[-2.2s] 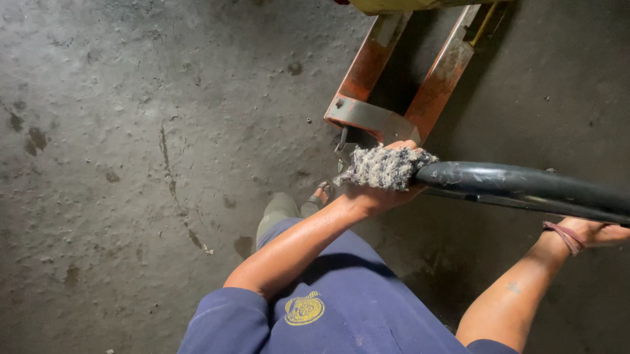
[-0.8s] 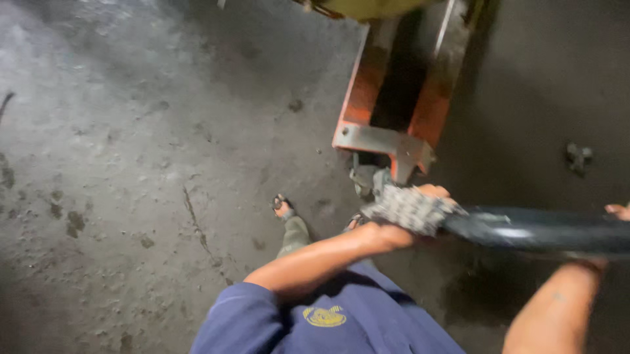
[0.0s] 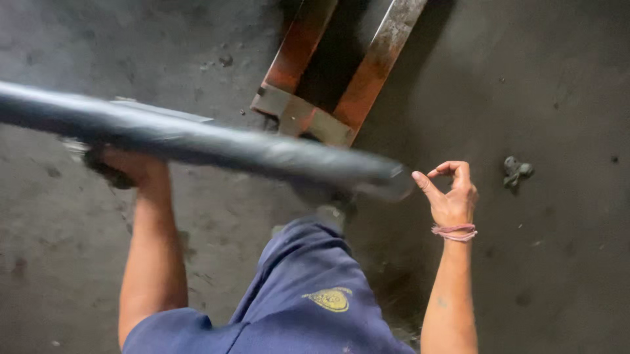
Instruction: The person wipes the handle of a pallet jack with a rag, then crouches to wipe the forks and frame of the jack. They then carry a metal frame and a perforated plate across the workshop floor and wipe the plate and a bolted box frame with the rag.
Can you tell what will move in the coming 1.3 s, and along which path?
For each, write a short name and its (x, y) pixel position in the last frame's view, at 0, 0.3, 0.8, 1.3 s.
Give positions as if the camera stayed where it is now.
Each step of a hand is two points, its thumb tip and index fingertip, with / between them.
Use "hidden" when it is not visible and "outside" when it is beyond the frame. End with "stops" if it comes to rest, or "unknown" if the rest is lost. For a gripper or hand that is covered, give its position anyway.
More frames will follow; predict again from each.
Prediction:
grey knitted rag: (103, 165) (97, 154) (365, 183) (376, 23)
orange pallet jack: (313, 103) (312, 101) (318, 84) (318, 84)
left hand: (104, 114)/(116, 125) (92, 170)/(99, 182) (351, 166)/(353, 184) (374, 13)/(363, 28)
right hand: (418, 174)/(441, 171) (465, 136)/(479, 132) (526, 86)/(534, 94) outside

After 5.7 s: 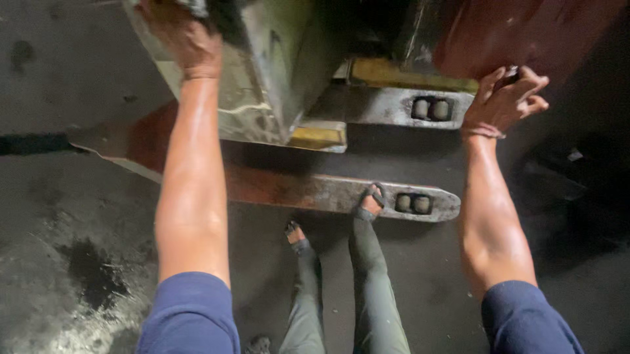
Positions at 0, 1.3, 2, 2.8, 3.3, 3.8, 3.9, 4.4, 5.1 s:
grey knitted rag: (192, 8) (189, 84) (180, 84) (197, 104) (182, 115) (91, 44) (76, 50) (227, 154) (286, 272)
yellow-green metal tank: (281, 59) (272, 91) (271, 96) (282, 112) (253, 76) (222, 46) (210, 37) (221, 29) (221, 29)
grey metal tank with red reservoir and perforated plate: (463, 34) (424, 53) (432, 51) (431, 51) outside outside outside outside outside
left hand: (183, 0)/outside (221, 92)/(205, 76) (210, 89)/(186, 78) (218, 95)/(202, 90) (205, 109)/(192, 103) (119, 50)/(105, 51) (116, 57)/(111, 54) (244, 177)/(240, 172) (286, 271)/(278, 275)
right hand: (504, 71)/(539, 68) (432, 107)/(458, 104) (451, 93)/(485, 77) (487, 29)/(533, 6) outside outside outside outside (481, 172)/(510, 153)

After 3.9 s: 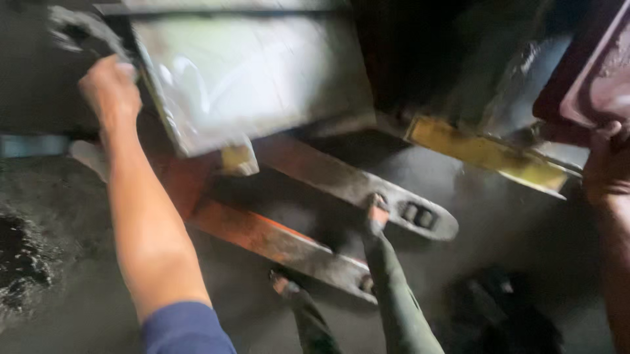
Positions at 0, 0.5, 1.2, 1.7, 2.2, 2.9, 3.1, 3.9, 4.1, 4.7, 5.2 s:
grey knitted rag: (89, 34) (222, 200) (235, 336) (274, 301) (398, 170) (597, 86) (552, 113) (583, 84) (579, 60) (407, 126) (450, 292)
yellow-green metal tank: (251, 69) (266, 66) stops
grey metal tank with red reservoir and perforated plate: (532, 84) (518, 69) (549, 27) stops
left hand: (137, 59)/(131, 52) (232, 231)/(229, 223) (236, 336)/(225, 336) (261, 297)/(254, 291) (454, 153)/(407, 113) outside outside outside outside (521, 138)/(522, 83) (506, 237)/(496, 220)
right hand: (610, 120)/(617, 121) (543, 142)/(615, 129) (465, 314)/(495, 306) outside outside outside outside outside outside outside outside/(598, 89)

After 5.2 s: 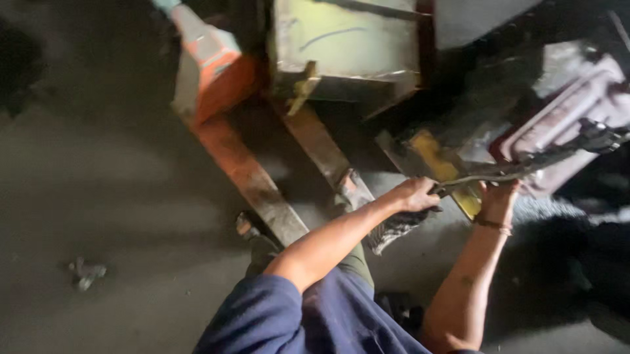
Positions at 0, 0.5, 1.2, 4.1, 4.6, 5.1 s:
grey knitted rag: (396, 228) (363, 250) (194, 301) (229, 248) (257, 237) (249, 237)
lifting chain with hooks: (541, 159) (461, 182) (453, 206) hidden hidden hidden
left hand: (442, 198)/(439, 194) (401, 214)/(394, 208) (205, 250)/(193, 252) (235, 249)/(225, 241) (255, 243)/(244, 230) (253, 243)/(241, 232)
right hand: (525, 171)/(507, 152) (450, 170)/(448, 168) (432, 199)/(435, 204) unknown

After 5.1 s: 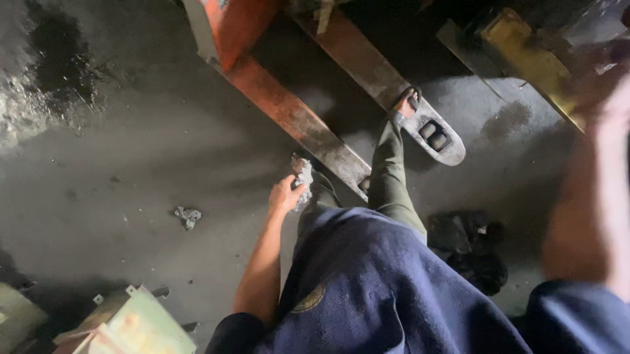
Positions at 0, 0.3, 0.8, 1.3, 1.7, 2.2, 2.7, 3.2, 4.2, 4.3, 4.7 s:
grey knitted rag: (301, 179) (284, 189) (252, 196) (315, 213) (451, 207) (447, 197) (477, 171) (530, 176) outside outside outside
left hand: (306, 185)/(294, 175) (284, 193)/(272, 182) (259, 190)/(251, 185) (326, 202)/(314, 197) (450, 206)/(439, 192) (448, 201)/(440, 191) (487, 167)/(471, 162) (546, 174)/(523, 169) outside outside outside

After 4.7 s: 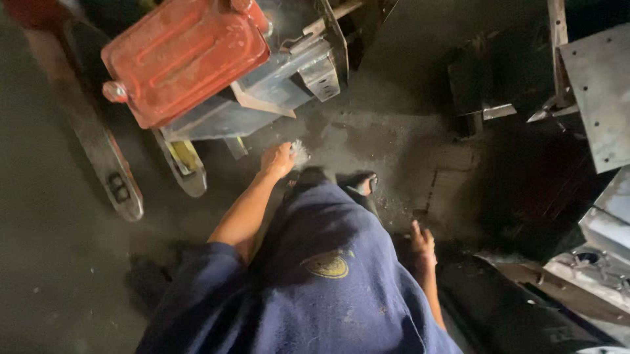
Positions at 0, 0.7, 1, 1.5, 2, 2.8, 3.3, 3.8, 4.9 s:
grey knitted rag: (298, 153) (338, 114) (368, 65) (382, 38) (394, 61) (416, 88) (361, 100) (336, 102) hidden
grey metal tank with red reservoir and perforated plate: (231, 79) (231, 79) (231, 79) (231, 79) (277, 104) (317, 93) (302, 101) (290, 92) (219, 94)
left hand: (298, 151)/(292, 146) (340, 115)/(332, 118) (371, 69)/(362, 73) (404, 19)/(378, 41) (402, 39)/(398, 70) (441, 71)/(442, 90) (386, 98)/(371, 123) (351, 108)/(338, 132) (133, 183)/(131, 211)
right hand: (410, 215)/(408, 227) (440, 82)/(443, 91) (459, 23)/(459, 41) outside outside outside outside outside unknown

